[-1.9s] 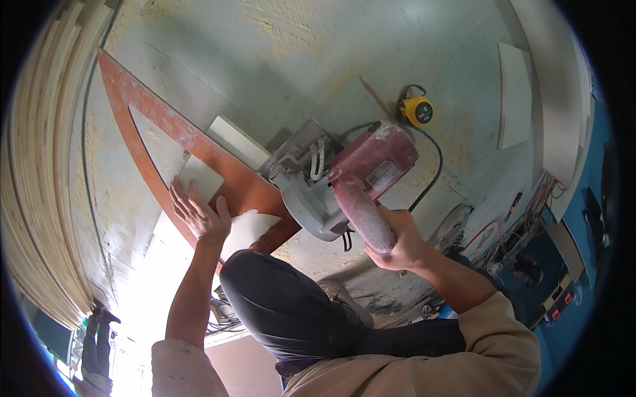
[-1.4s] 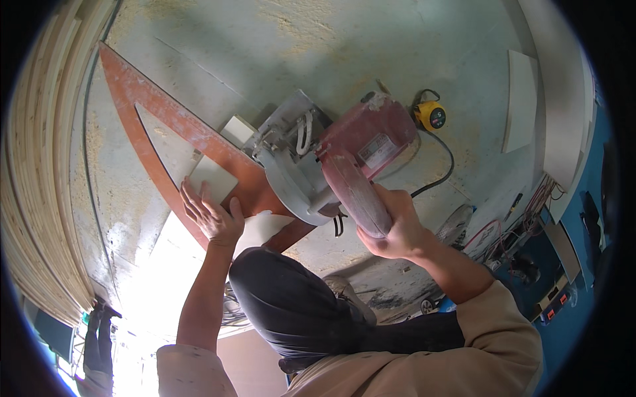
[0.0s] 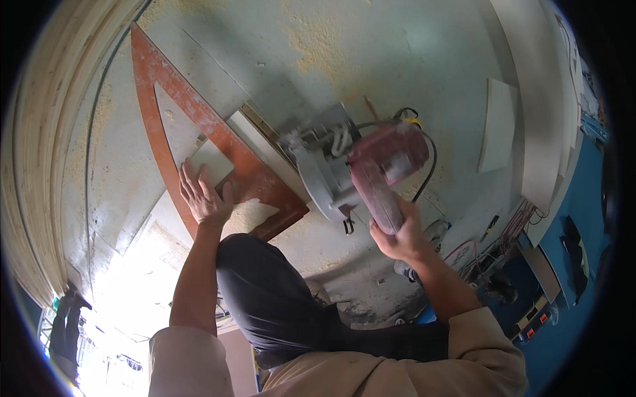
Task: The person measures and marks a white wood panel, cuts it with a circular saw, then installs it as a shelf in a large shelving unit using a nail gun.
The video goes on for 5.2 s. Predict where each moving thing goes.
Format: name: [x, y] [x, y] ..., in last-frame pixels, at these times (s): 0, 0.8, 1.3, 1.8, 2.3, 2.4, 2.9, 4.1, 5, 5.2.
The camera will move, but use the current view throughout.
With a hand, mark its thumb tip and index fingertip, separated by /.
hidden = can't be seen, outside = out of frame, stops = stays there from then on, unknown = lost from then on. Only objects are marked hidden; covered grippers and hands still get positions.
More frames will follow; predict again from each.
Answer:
red circular saw: [356, 167] [357, 196] [274, 99] [400, 117] [472, 93] [470, 82] [461, 86] [478, 142] stops
large orange triangle square: [238, 177] [229, 176] [238, 178] [238, 174] [225, 170] [219, 176] [217, 178] [163, 263] [168, 267] [168, 267]
yellow tape measure: [410, 123] [410, 123] [410, 123] [410, 123] [410, 123] [410, 123] [410, 123] [395, 118] [321, 246] [323, 251]
left hand: [225, 183]/[204, 163] [218, 184]/[199, 166] [227, 184]/[206, 164] [224, 179]/[203, 161] [208, 175]/[191, 162] [234, 185]/[218, 171] [268, 221]/[249, 194] [207, 275]/[192, 273] [314, 238]/[312, 229] [319, 248]/[313, 246]
right hand: [371, 221]/[373, 203] [365, 250]/[374, 243] [285, 132]/[285, 112] [457, 86]/[450, 86] [518, 84]/[514, 94] [515, 85]/[510, 89] [493, 116]/[482, 111] [393, 122]/[394, 97] [319, 243]/[304, 220] [325, 247]/[315, 230]

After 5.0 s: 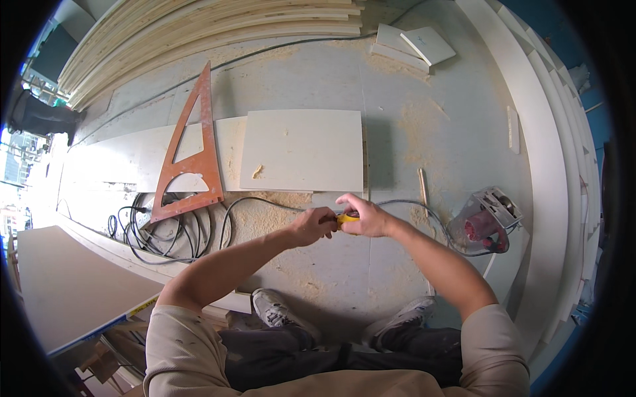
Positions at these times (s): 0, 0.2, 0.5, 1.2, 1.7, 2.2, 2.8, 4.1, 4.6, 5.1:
yellow tape measure: [347, 219] [343, 229] [396, 200] [406, 189] [403, 186] [402, 187] [397, 192] [372, 212] [420, 195] [418, 209]
white wood panel: [303, 150] [303, 150] [303, 150] [303, 150] [303, 150] [303, 150] [303, 150] [307, 153] [301, 124] [335, 114]
left hand: [336, 226]/[336, 224] [332, 239]/[326, 238] [237, 192]/[234, 194] [235, 185]/[242, 169] [232, 191]/[245, 170] [236, 192]/[246, 168] [236, 192]/[245, 168] [252, 190]/[255, 198] [249, 137]/[246, 147] [328, 107]/[318, 101]
right hand: [342, 226]/[340, 207] [339, 240]/[338, 227] [391, 202]/[397, 191] [404, 188]/[407, 190] [403, 184]/[405, 185] [404, 188]/[403, 188] [398, 190]/[400, 191] [364, 194]/[378, 178] [411, 176]/[408, 180] [422, 193]/[422, 194]

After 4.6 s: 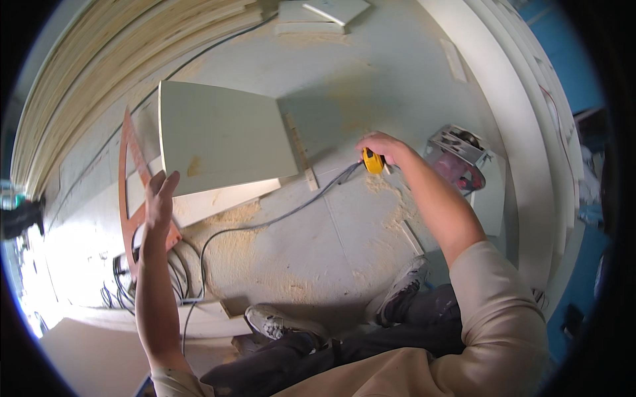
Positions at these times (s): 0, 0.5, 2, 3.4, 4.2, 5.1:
yellow tape measure: [373, 161] [377, 174] [490, 222] [505, 217] hidden hidden
wooden pencil: [388, 169] [370, 144] [504, 200] hidden hidden hidden
white wood panel: [224, 137] [251, 115] [219, 119] [217, 129] [190, 336] [479, 17]
white wood panel: [490, 200] [490, 200] [485, 182] [504, 172] hidden hidden
left hand: [174, 173]/[176, 183] [225, 118]/[219, 114] [200, 108]/[177, 112] [195, 145]/[173, 147] [157, 386]/[140, 359] [527, 18]/[505, 11]
right hand: [356, 145]/[355, 150] [375, 157]/[376, 158] [495, 212]/[494, 215] [501, 195]/[499, 202] unknown

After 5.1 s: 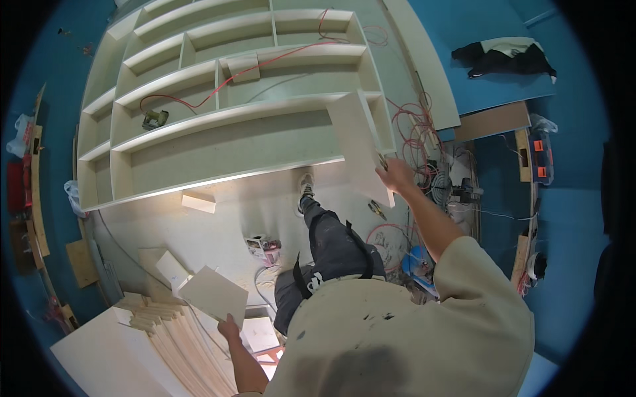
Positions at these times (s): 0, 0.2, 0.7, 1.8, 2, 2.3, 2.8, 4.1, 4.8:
yellow tape measure: hidden hidden hidden hidden hidden hidden [306, 164] [197, 72] [153, 70]
wooden pencil: [382, 160] [341, 130] hidden hidden hidden [291, 144] [296, 148] hidden hidden
white wood panel: [216, 296] [223, 277] [256, 221] [234, 220] [231, 220] [233, 219] [235, 223] [190, 256] [168, 218]
white wood panel: [360, 147] [324, 120] [275, 124] [280, 131] stops
left hand: [229, 316]/[227, 317] [232, 302]/[229, 302] [257, 251]/[254, 253] [234, 242]/[229, 247] [232, 241]/[228, 245] [233, 239]/[229, 244] [240, 243]/[238, 253] [204, 268]/[207, 274] [174, 228]/[179, 234]
right hand: [376, 174]/[384, 173] [342, 136]/[349, 136] [302, 133]/[305, 133] [290, 149]/[293, 152] [291, 149]/[295, 153] [291, 151]/[296, 154] [298, 154]/[302, 157] [190, 58]/[187, 67] [145, 69]/[143, 75]

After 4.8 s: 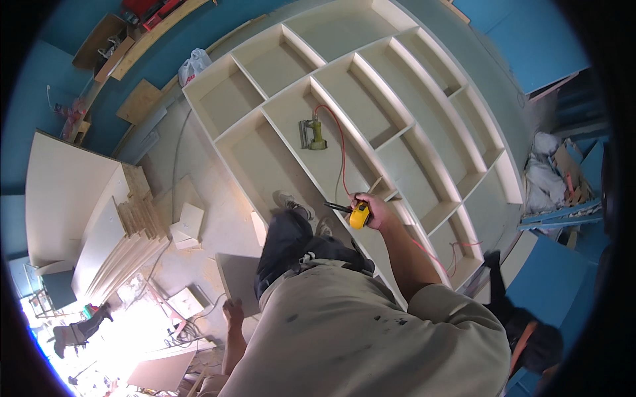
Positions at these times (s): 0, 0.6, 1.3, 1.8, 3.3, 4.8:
yellow tape measure: [360, 215] [315, 139] hidden hidden hidden [302, 231]
wooden pencil: hidden [296, 109] [201, 95] hidden hidden [293, 223]
white wood panel: [240, 282] [228, 174] [209, 171] [268, 143] [297, 216] [299, 210]
left hand: [238, 301]/[235, 301] [206, 214]/[205, 214] [179, 248]/[161, 248] [338, 242]/[335, 250] [284, 228]/[289, 229] [299, 234]/[302, 231]
right hand: [358, 196]/[351, 197] [293, 133]/[294, 131] [216, 110]/[209, 98] [265, 118]/[261, 115] [304, 214]/[304, 214] [305, 218]/[304, 218]

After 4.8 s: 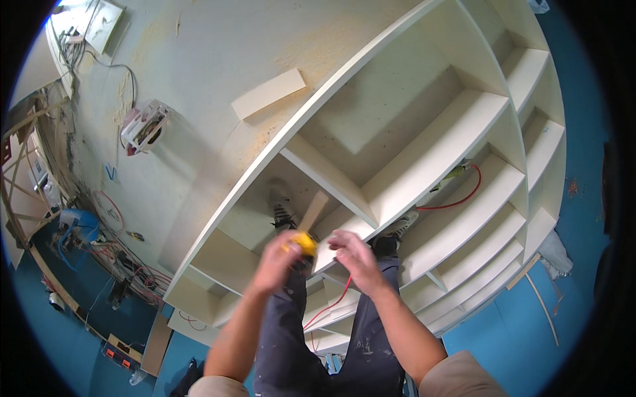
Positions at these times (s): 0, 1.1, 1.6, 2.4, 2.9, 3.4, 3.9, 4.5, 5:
green nail gun with red hose: [449, 177] [449, 177] [424, 190] [398, 259] [392, 257] [389, 259] stops
left hand: [298, 246]/[302, 235] [189, 159]/[184, 148] [351, 200]/[348, 206] [350, 205]/[349, 209] stops
right hand: [338, 249]/[332, 236] [445, 184]/[447, 174] [427, 199]/[425, 193] [397, 273]/[392, 265] [393, 269]/[383, 259] stops

